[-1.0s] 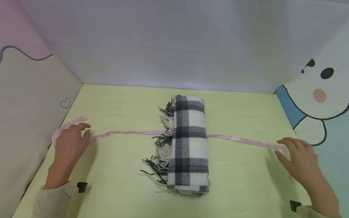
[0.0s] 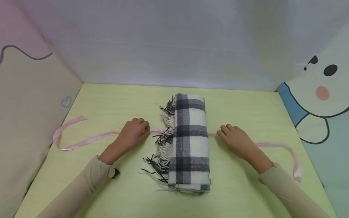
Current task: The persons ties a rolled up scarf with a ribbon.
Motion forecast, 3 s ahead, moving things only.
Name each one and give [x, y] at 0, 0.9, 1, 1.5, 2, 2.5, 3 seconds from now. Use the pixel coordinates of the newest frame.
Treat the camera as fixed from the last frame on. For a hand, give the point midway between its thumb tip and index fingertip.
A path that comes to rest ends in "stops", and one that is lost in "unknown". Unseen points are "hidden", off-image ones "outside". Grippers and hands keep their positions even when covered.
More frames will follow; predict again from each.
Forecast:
left hand: [148, 133] [151, 132] [152, 131] [149, 129] [137, 125] [115, 115] [95, 102]
right hand: [222, 134] [209, 134] [208, 134] [216, 134] [235, 133] [265, 128] [296, 113]

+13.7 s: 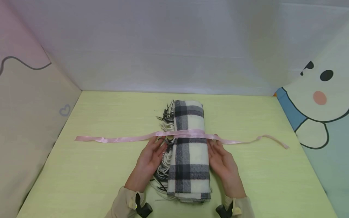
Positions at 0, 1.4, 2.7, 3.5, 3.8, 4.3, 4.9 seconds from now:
pink satin ribbon: [188, 133] [188, 132] [188, 134] [186, 134] [186, 133] [186, 131] [189, 121]
left hand: [156, 138] [158, 120] [158, 122] [174, 120] [179, 120] [185, 120] [188, 122]
right hand: [214, 140] [215, 126] [215, 123] [203, 120] [199, 121] [196, 123] [196, 124]

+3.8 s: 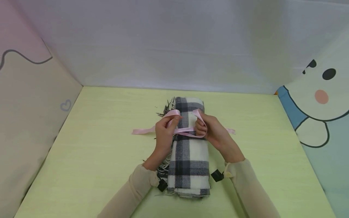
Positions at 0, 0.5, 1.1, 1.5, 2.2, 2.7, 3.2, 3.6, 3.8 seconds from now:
pink satin ribbon: [187, 130] [187, 128] [189, 118] [189, 117] [189, 117] [188, 117] [187, 118] [188, 118] [192, 120]
left hand: [180, 116] [186, 117] [189, 119] [188, 120] [190, 119] [190, 120] [190, 124] stops
right hand: [200, 118] [196, 120] [197, 121] [195, 122] [194, 122] [191, 118] [188, 117] [189, 117] [192, 115]

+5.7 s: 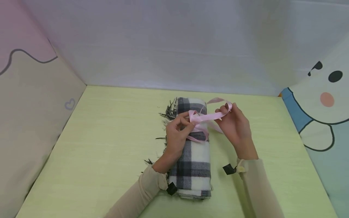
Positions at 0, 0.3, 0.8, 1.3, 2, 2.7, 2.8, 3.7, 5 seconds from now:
pink satin ribbon: [200, 119] [200, 122] [200, 123] [201, 125] [200, 125] [200, 125] [199, 125] [196, 129] [191, 132]
left hand: [193, 125] [193, 126] [195, 128] [196, 129] [200, 133] [199, 133] [199, 132] [182, 120] [172, 121]
right hand: [231, 107] [237, 113] [229, 121] [224, 123] [204, 123] [202, 128] [202, 127] [202, 128] [205, 129]

